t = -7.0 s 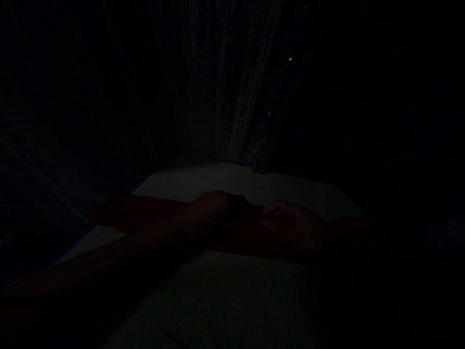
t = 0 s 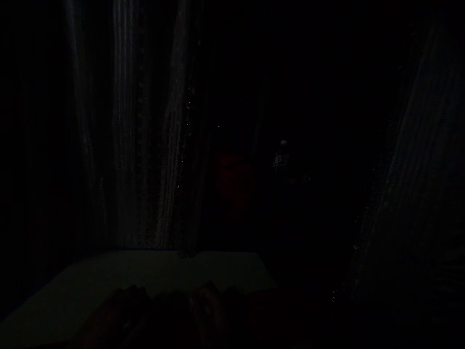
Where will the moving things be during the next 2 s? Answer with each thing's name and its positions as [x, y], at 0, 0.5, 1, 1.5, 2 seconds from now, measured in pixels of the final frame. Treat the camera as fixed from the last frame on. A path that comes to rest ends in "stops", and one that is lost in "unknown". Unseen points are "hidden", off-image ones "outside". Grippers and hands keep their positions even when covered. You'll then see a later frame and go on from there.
long red cloth: [171, 323] [173, 337] outside outside outside

